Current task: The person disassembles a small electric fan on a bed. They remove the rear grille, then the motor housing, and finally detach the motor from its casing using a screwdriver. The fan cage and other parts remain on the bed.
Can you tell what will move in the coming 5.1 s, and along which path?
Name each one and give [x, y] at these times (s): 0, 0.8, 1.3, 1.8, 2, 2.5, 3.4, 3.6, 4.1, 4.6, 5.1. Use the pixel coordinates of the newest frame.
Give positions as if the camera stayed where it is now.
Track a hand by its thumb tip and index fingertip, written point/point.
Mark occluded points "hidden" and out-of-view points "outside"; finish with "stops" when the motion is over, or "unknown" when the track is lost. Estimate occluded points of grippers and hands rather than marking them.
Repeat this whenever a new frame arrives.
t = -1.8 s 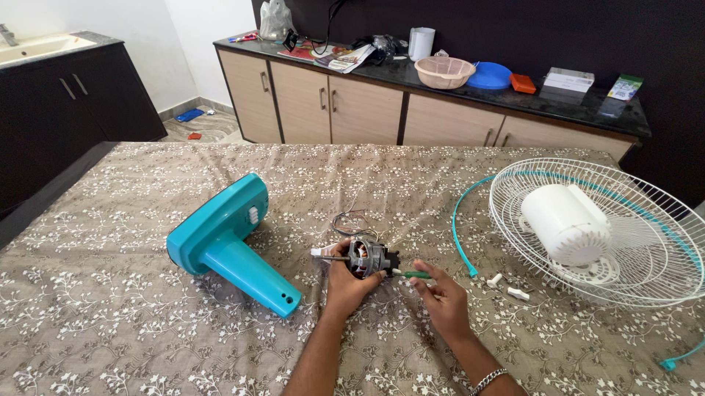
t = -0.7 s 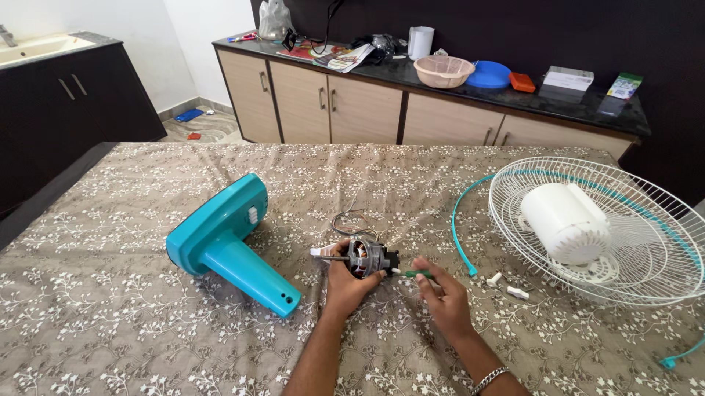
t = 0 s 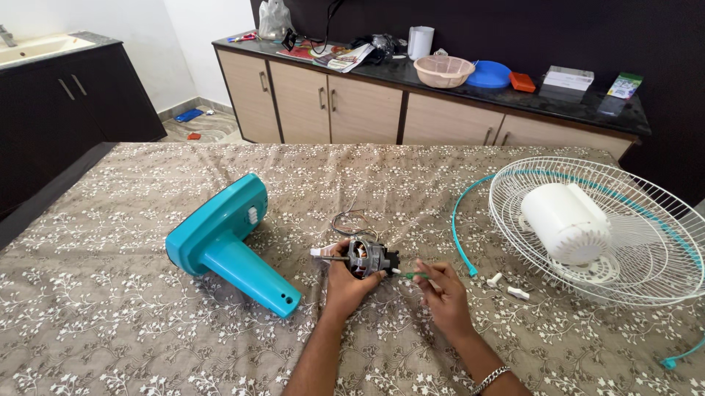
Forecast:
green-handled screwdriver: [412, 275] [409, 280] [412, 275] [413, 272] [413, 273] [408, 278] [414, 275] [417, 281] [409, 293] [413, 282] [408, 290]
right hand: [417, 279]/[413, 259] [407, 287]/[403, 266] [414, 282]/[411, 263] [416, 282]/[414, 261] [417, 280]/[413, 261] [411, 283]/[406, 267] [414, 284]/[409, 269] [415, 285]/[411, 276] [400, 295]/[402, 290] [415, 288]/[410, 284] [414, 289]/[402, 297]

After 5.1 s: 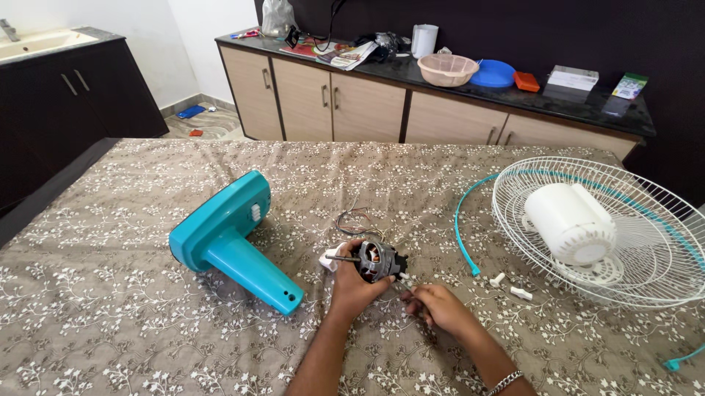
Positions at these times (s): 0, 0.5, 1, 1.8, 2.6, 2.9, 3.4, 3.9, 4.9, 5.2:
green-handled screwdriver: [410, 290] [414, 288] [405, 284] [404, 281] [398, 292] [401, 295] [415, 287] [418, 287] [402, 279] [400, 278]
right hand: [416, 290]/[404, 298] [410, 289]/[403, 293] [403, 287]/[410, 288] [406, 288]/[404, 283] [398, 296]/[400, 286] [396, 300]/[398, 286] [407, 292]/[410, 283] stops

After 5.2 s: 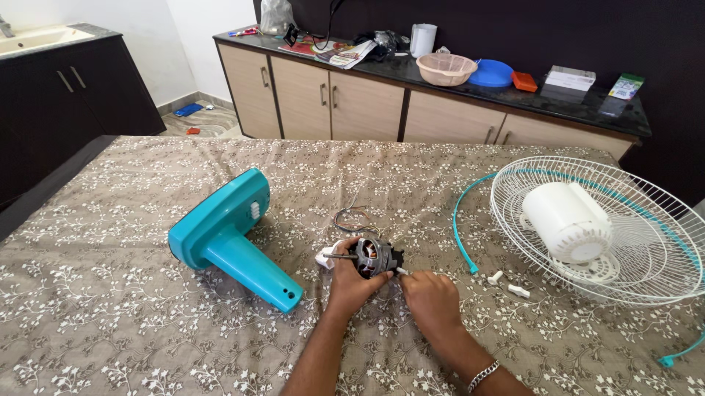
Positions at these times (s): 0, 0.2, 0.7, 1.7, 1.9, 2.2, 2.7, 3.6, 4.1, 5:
green-handled screwdriver: [400, 275] [401, 275] [414, 279] [410, 286] [425, 279] [395, 354] [420, 258] [422, 274] [428, 271] [422, 263]
right hand: [406, 284]/[408, 284] [407, 283]/[408, 284] [405, 277]/[404, 286] [401, 290]/[403, 281] [420, 271]/[408, 264] [376, 343]/[350, 341] [417, 262]/[412, 248] [421, 273]/[415, 276] [419, 270]/[417, 276] [416, 261]/[419, 272]

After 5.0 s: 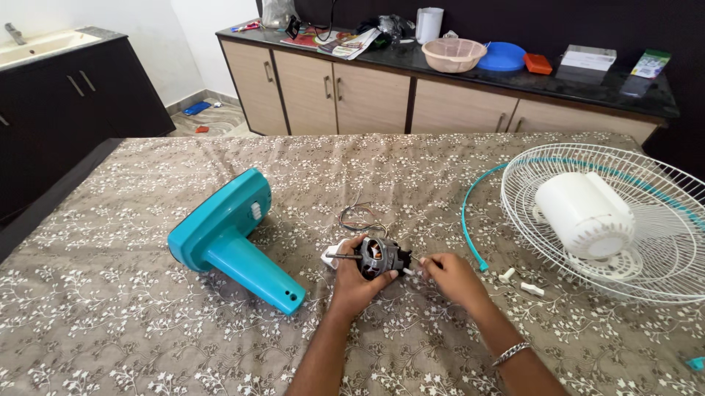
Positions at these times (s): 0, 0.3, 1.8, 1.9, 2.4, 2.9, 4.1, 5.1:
green-handled screwdriver: [430, 263] [419, 262] [347, 309] [309, 347] [314, 334] outside [417, 297] [426, 300]
left hand: [393, 275]/[362, 236] [393, 275]/[363, 236] [366, 251]/[359, 236] [387, 272]/[356, 239] stops
right hand: [423, 260]/[426, 272] [420, 267]/[422, 263] [353, 322]/[334, 307] [326, 352]/[303, 343] [327, 325]/[305, 331] [281, 373]/[255, 389] [411, 282]/[399, 293] [420, 284]/[408, 283]

